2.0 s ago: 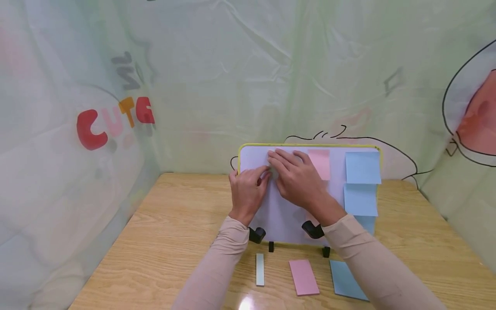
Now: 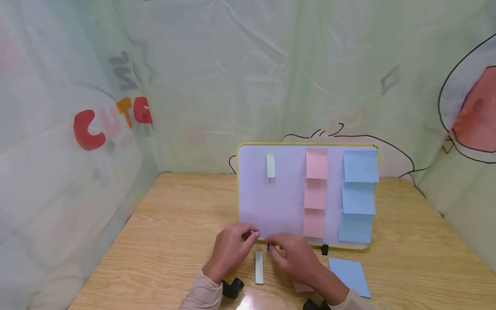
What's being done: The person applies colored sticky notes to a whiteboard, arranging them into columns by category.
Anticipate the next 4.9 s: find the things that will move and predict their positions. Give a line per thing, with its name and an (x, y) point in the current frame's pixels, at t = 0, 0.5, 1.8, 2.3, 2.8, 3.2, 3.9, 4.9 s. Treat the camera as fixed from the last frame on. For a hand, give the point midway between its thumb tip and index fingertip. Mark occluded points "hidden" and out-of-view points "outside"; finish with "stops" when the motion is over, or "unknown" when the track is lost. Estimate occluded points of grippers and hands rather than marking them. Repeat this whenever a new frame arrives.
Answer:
narrow pale green sticky note: hidden hidden (259, 267) (260, 263) (262, 262) (262, 258) stops
left hand: (270, 233) (268, 243) (266, 265) (270, 265) (272, 263) (274, 260) (273, 260) (274, 257)
right hand: (278, 244) (271, 273) (273, 264) (272, 266) (273, 257) (273, 256) (272, 255) (278, 250)

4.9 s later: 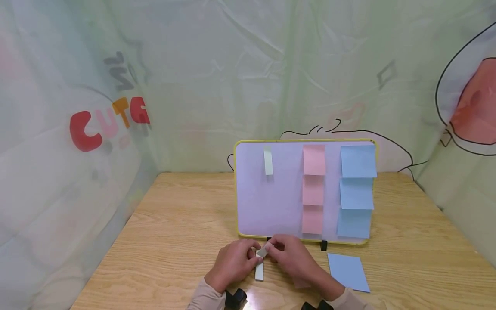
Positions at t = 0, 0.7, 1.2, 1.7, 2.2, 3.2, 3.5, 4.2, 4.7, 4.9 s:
narrow pale green sticky note: (263, 252) (265, 248) (265, 247) (266, 245) (271, 233) (274, 193) (273, 189) (271, 186) stops
left hand: (273, 254) (272, 255) (272, 255) (271, 256) (272, 253) (274, 215) (279, 199) (283, 188) stops
right hand: (277, 248) (280, 243) (280, 242) (281, 240) (287, 230) (293, 195) (291, 192) (286, 194) (282, 197) (280, 198)

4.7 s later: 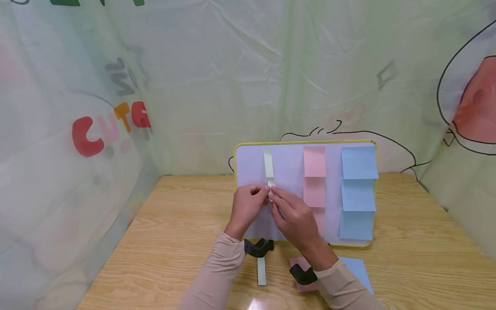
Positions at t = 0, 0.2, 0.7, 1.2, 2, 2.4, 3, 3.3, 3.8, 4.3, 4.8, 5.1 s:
left hand: (282, 190) (280, 189) (280, 188) (279, 188) (277, 189) (276, 191) (276, 194) (275, 196) (275, 198) (274, 199) stops

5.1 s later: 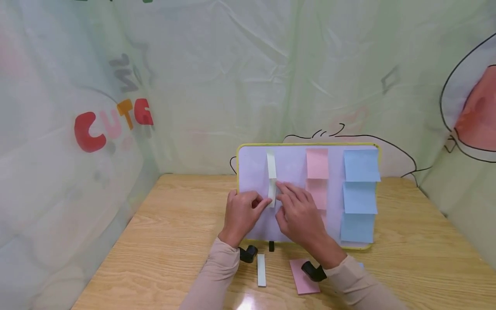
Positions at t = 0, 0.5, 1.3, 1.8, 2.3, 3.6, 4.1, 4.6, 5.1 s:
narrow pale green sticky note: hidden hidden hidden hidden hidden (262, 271) (262, 264) (263, 259) (266, 258)
left hand: (277, 203) (273, 224) (270, 245) (270, 258) (269, 260) (269, 261) (271, 265) stops
right hand: (290, 202) (291, 209) (284, 230) (275, 257) (274, 272) (274, 265) (275, 266) (274, 256) (274, 259)

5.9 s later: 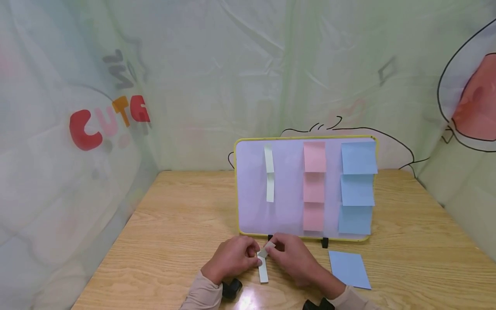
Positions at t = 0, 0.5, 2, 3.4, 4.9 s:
narrow pale green sticky note: (266, 250) (267, 248) (267, 246) (272, 218) (269, 213)
left hand: (272, 257) (271, 257) (270, 258) (279, 232) (279, 213)
right hand: (278, 248) (281, 247) (282, 243) (287, 223) (282, 222)

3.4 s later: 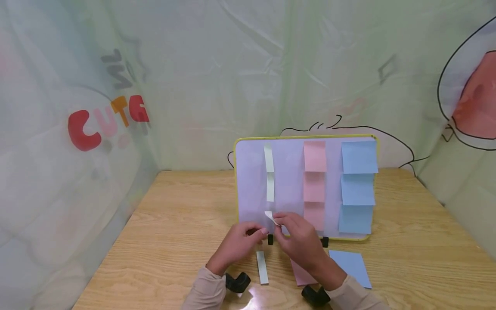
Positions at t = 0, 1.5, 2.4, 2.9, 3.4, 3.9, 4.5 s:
left hand: (279, 232) (279, 213) (279, 212) (278, 214) (276, 218) stops
right hand: (287, 223) (282, 222) (284, 223) (283, 223) (281, 222) (273, 219) (281, 215)

